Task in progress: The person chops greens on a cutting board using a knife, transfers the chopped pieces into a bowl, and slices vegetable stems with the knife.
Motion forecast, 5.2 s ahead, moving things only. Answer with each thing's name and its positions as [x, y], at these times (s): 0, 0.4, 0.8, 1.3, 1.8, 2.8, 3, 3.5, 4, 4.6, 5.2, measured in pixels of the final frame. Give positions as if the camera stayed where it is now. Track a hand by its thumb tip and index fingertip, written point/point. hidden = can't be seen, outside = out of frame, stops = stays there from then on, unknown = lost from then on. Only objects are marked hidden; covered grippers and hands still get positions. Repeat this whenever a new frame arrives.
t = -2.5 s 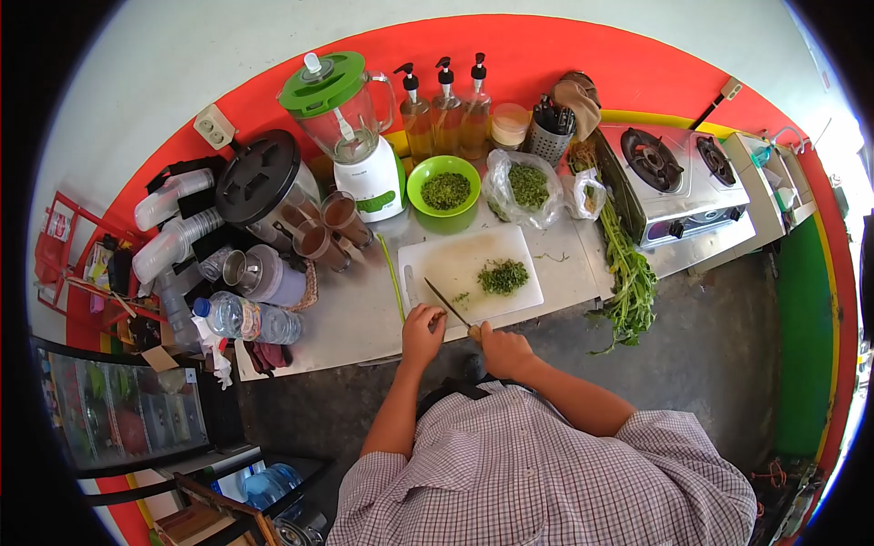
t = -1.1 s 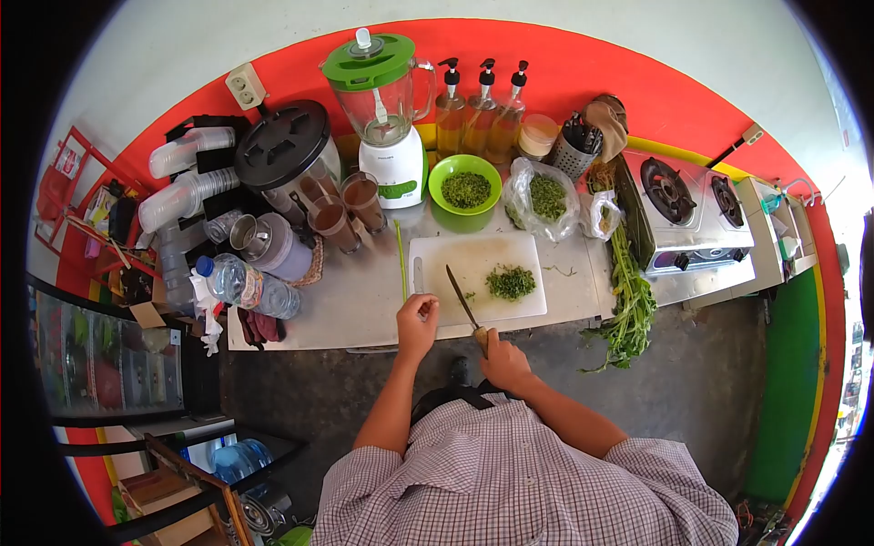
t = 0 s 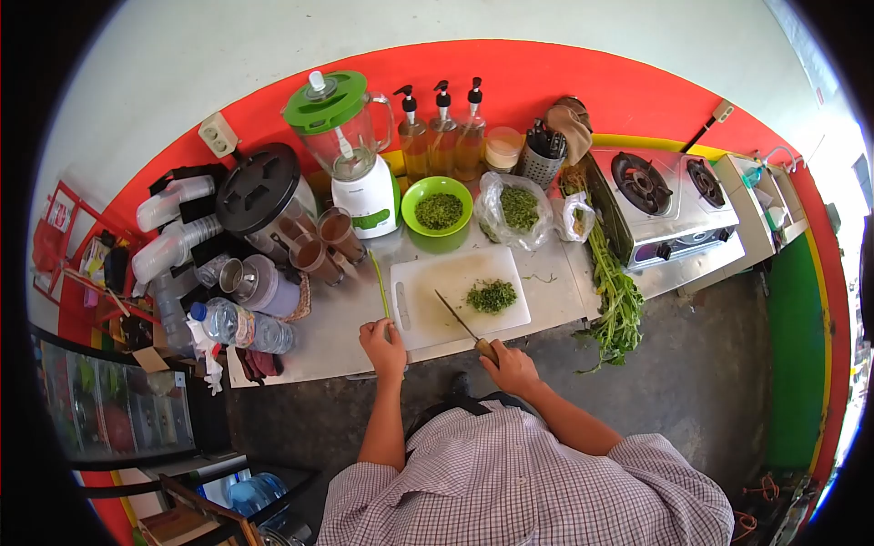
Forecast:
wooden-handled knife: [464, 325] [493, 320] [500, 316] [512, 295] [467, 249] [468, 197] [474, 211] [475, 230] [475, 218] [472, 247] [465, 213]
white cutting board: [460, 296] [460, 296] [459, 297] [461, 307] [430, 261] [439, 250] [439, 253] [437, 250] [438, 250] [434, 259] [434, 257]
pile of chopped greens: [492, 296] [492, 296] [495, 295] [499, 294] [455, 228] [446, 185] [448, 177] hidden hidden hidden hidden
left hand: [395, 328]/[392, 321] [400, 312]/[390, 309] [398, 310]/[391, 301] [414, 350]/[422, 335] [413, 318]/[409, 294] [444, 302]/[430, 281] [445, 304]/[430, 283] [442, 301]/[430, 281] [442, 293]/[434, 272] [439, 300]/[433, 283] [445, 300]/[437, 284]
right hand: [484, 359]/[495, 351] [504, 352]/[514, 344] [515, 358]/[525, 342] [537, 331]/[547, 313] [507, 267]/[506, 257] [499, 201]/[499, 199] [508, 213]/[503, 207] [513, 230]/[501, 222] [509, 216]/[497, 207] [512, 236]/[497, 228] [500, 217]/[491, 211]

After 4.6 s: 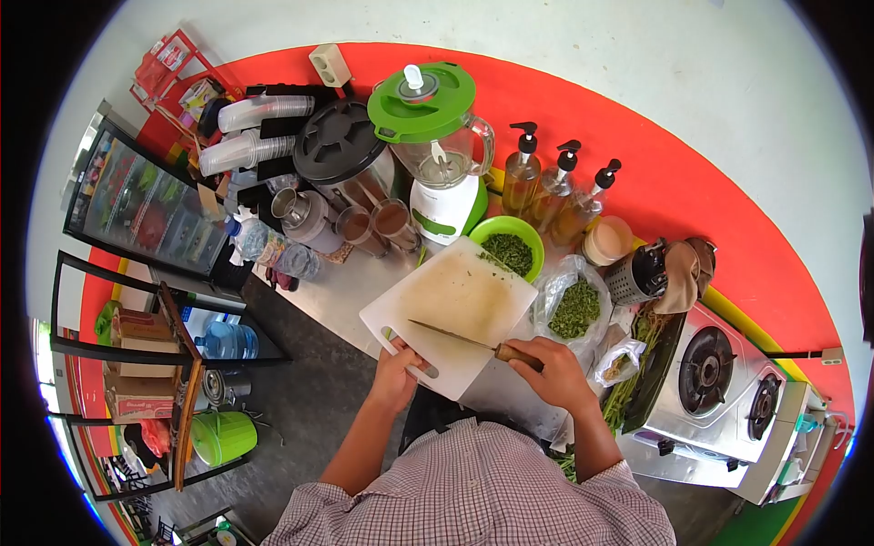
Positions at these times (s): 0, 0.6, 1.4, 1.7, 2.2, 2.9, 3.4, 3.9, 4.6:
wooden-handled knife: [474, 343] [513, 291] [520, 291] [515, 307] [519, 300] [508, 292] [481, 352] [531, 293] [526, 283]
white cutting board: [448, 317] [449, 315] [437, 326] [439, 321] [438, 323] [443, 323] [442, 319] [446, 331] [478, 348]
left hand: [418, 359]/[424, 341] [422, 363]/[427, 345] [395, 381]/[403, 358] [398, 375]/[406, 354] [401, 375]/[409, 352] [403, 374]/[415, 351] [408, 365]/[416, 344] [399, 370]/[412, 354] [435, 371]/[449, 350]
right hand: [516, 361]/[513, 342] [540, 320]/[539, 305] [544, 323]/[546, 306] [546, 330]/[546, 313] [546, 331]/[549, 313] [532, 315]/[537, 299] [524, 367]/[523, 347] [552, 326]/[544, 324] [545, 302]/[524, 316]

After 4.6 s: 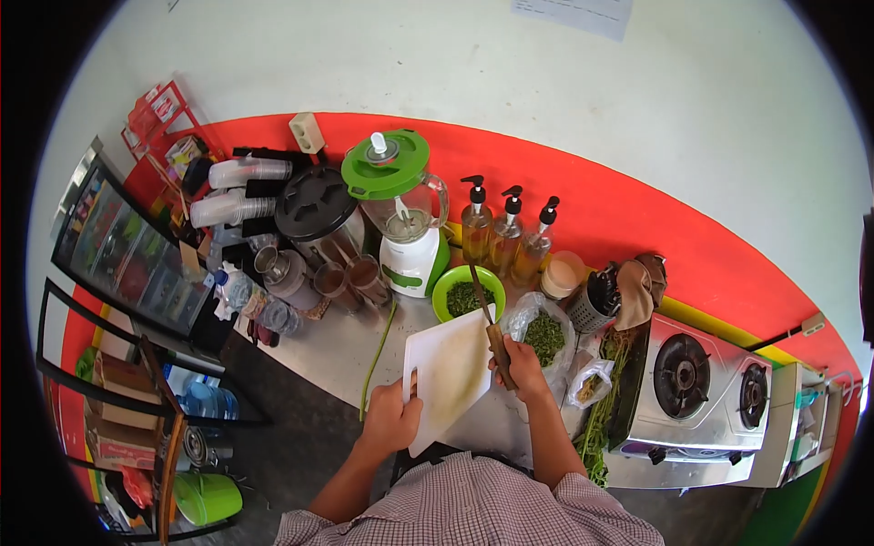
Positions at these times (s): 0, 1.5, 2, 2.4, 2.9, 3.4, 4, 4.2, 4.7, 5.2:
wooden-handled knife: [489, 319] [498, 356] [488, 411] [491, 419] [476, 409] [479, 401] [464, 432] [466, 431] [461, 432] [482, 437]
white cutting board: [448, 375] [411, 378] [426, 412] [451, 402] stops
green vegetable stem: [377, 356] [377, 356] [377, 356] [377, 356] [340, 359] [364, 416] [418, 432] [433, 435] [438, 437] [448, 431]
left hand: [410, 399]/[422, 379] [364, 394]/[377, 373] [374, 406]/[389, 393] [396, 385]/[397, 362] [362, 379]/[357, 375] [378, 404]/[380, 400] [439, 410]/[444, 406] [447, 410]/[450, 407] [405, 419]/[407, 413] [434, 406]/[437, 398]
right hand: [508, 334]/[491, 350] [504, 382]/[515, 372] [483, 447]/[496, 442] [479, 450]/[493, 451] [457, 444]/[476, 445] [464, 434]/[480, 437] [457, 468]/[474, 462] [459, 467]/[477, 459] [453, 466]/[470, 465] [465, 476]/[476, 476]

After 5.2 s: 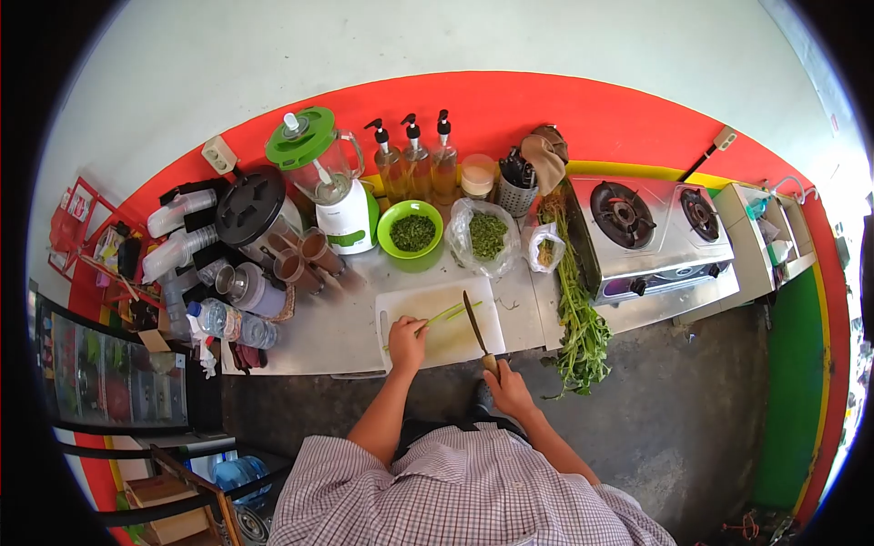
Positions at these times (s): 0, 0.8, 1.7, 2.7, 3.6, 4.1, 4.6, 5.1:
wooden-handled knife: [479, 333] [454, 335] [450, 344] [507, 330] [438, 324] [431, 322] [410, 326] [379, 336]
green vegetable stem: [445, 315] [428, 320] [412, 316] [455, 324] [357, 323] [344, 322] [299, 324] [245, 297]
left hand: [425, 329]/[424, 321] [421, 338]/[421, 330] [414, 340]/[413, 335] [462, 338]/[457, 331] [396, 351]/[383, 340] [369, 334]/[376, 338] [361, 336]/[368, 333] [354, 330]/[360, 319]
right hand: [485, 374]/[495, 372] [464, 370]/[479, 366] [458, 379]/[476, 375] [507, 366]/[513, 372] [449, 356]/[457, 361] [433, 352]/[449, 356] [421, 362]/[426, 359] [380, 357]/[391, 360]

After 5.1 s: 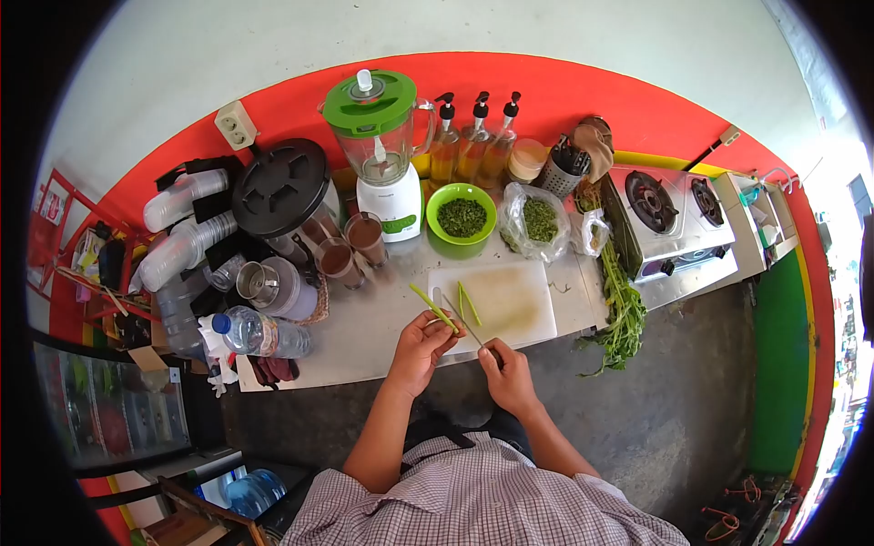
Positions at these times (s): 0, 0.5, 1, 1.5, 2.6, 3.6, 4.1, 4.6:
wooden-handled knife: [471, 330] [470, 355] [506, 335] [543, 320] [531, 328] [523, 327] [531, 323] [532, 322]
green vegetable stem: [434, 307] [434, 321] [475, 298] [522, 284] [510, 298] [500, 302] [519, 309] [521, 313]
left hand: [447, 327]/[449, 314] [454, 348]/[449, 329] [500, 329]/[491, 305] [540, 311]/[533, 286] [526, 324]/[523, 304] [501, 306]/[506, 300] [521, 315]/[528, 306] [507, 302]/[512, 298]
right hand: [479, 354]/[486, 355] [485, 374]/[490, 370] [525, 351]/[526, 348] [557, 336]/[556, 336] [542, 342]/[539, 348] [538, 340]/[535, 348] [541, 336]/[539, 344] [541, 336]/[539, 342]

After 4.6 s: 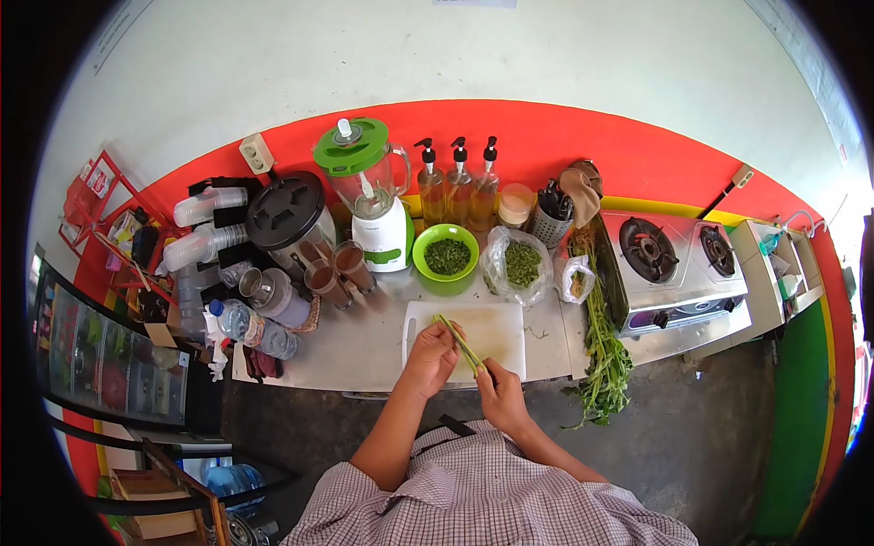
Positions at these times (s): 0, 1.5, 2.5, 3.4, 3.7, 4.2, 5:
wooden-handled knife: [472, 355] [488, 326] [438, 350] [446, 349] [449, 346] [452, 346] [438, 344]
short green stem piece: hidden [435, 329] [414, 313] [423, 308] [424, 307] [439, 305] [435, 320]
left hand: [444, 331]/[451, 328] [462, 345]/[459, 353] [426, 329]/[425, 326] [432, 326]/[434, 322] [434, 326]/[434, 321] [442, 326]/[445, 322] [438, 345]/[435, 332]
right hand: [478, 369]/[478, 376] [497, 344]/[500, 349] [452, 362]/[458, 360] [460, 360]/[466, 360] [463, 357]/[468, 358] [464, 359]/[470, 359] [452, 359]/[459, 361]

